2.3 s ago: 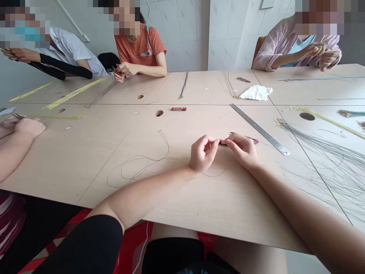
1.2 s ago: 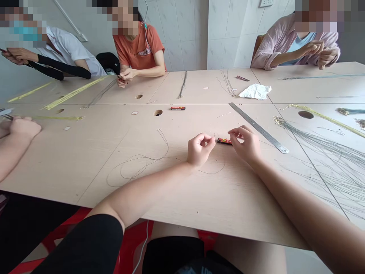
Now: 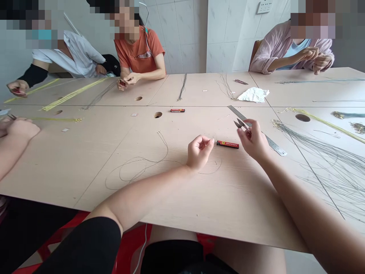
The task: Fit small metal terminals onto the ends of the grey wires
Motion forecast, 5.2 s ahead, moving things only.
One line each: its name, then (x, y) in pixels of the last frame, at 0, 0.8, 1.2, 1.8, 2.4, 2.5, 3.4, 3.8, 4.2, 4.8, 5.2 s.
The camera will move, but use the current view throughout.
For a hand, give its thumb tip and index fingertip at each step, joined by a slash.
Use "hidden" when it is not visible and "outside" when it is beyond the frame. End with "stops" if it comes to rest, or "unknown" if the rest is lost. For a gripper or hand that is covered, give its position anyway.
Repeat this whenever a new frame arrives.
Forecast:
pink-handled thread snips: (244, 128) (227, 144) (226, 144) (230, 144) (228, 146) (228, 146) (230, 145) (228, 146) (228, 145) (242, 132) (242, 136)
left hand: (217, 139)/(209, 147) (223, 145)/(217, 150) (223, 146)/(218, 150) (220, 143)/(214, 149) (221, 145)/(215, 151) (221, 145)/(215, 151) (221, 144)/(213, 150) (221, 145)/(213, 151) (222, 145)/(213, 151) (219, 140)/(210, 148) (219, 141)/(211, 148)
right hand: (239, 131)/(240, 125) (223, 147)/(220, 147) (223, 146)/(222, 149) (225, 144)/(224, 146) (222, 146)/(223, 149) (222, 146)/(223, 149) (223, 144)/(225, 148) (221, 146)/(225, 151) (221, 145)/(224, 151) (238, 132)/(242, 132) (237, 134)/(239, 135)

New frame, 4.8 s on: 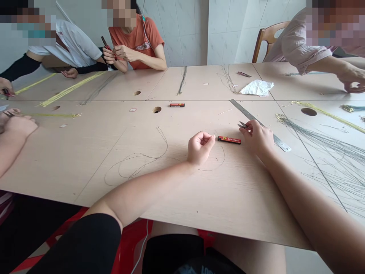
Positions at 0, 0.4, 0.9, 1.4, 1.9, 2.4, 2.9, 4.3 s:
pink-handled thread snips: (245, 127) (245, 131) (252, 135) stops
red and black lighter: (229, 139) (229, 139) (232, 134) (238, 141) (233, 141) (236, 140) hidden (224, 141)
right hand: (240, 127)/(244, 127) (238, 129)/(241, 130) (229, 136)/(228, 135) (224, 138)/(221, 136) (224, 139)/(222, 141) (234, 132)/(234, 144) unknown

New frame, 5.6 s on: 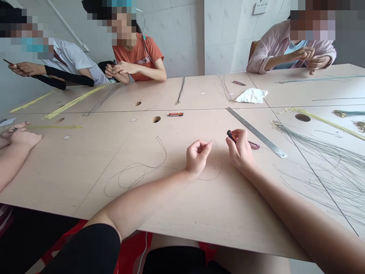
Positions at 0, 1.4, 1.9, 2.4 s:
red and black lighter: (232, 138) (229, 146) stops
left hand: (214, 143)/(209, 150) (209, 145)/(213, 148) (220, 162)/(224, 165) (218, 159)/(223, 163)
right hand: (227, 138)/(229, 135) (240, 126)/(238, 128) unknown

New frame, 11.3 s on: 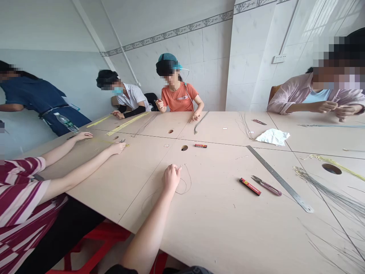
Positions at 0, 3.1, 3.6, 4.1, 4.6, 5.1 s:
thin grey wire: (184, 190) (184, 193) (184, 192) (170, 195) (176, 192) (178, 189)
left hand: (178, 169)/(177, 169) (174, 172)/(177, 172) (182, 167)/(186, 166) (208, 167)/(209, 166) (224, 172)/(223, 172) (226, 173)/(226, 173)

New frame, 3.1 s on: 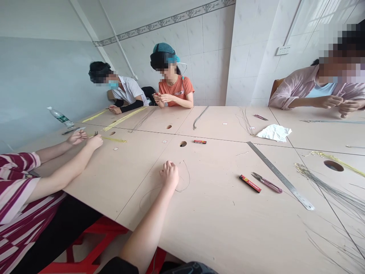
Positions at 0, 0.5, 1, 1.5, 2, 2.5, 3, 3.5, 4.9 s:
thin grey wire: (182, 190) (182, 189) (168, 193) (174, 190) (176, 187) (175, 190) stops
left hand: (172, 169)/(176, 169) (180, 163)/(184, 163) (207, 164)/(208, 164) (224, 169)/(223, 169) (226, 171)/(225, 170) (227, 170)/(226, 170) (230, 181)/(228, 185) (236, 182)/(231, 183) (234, 181)/(230, 183)

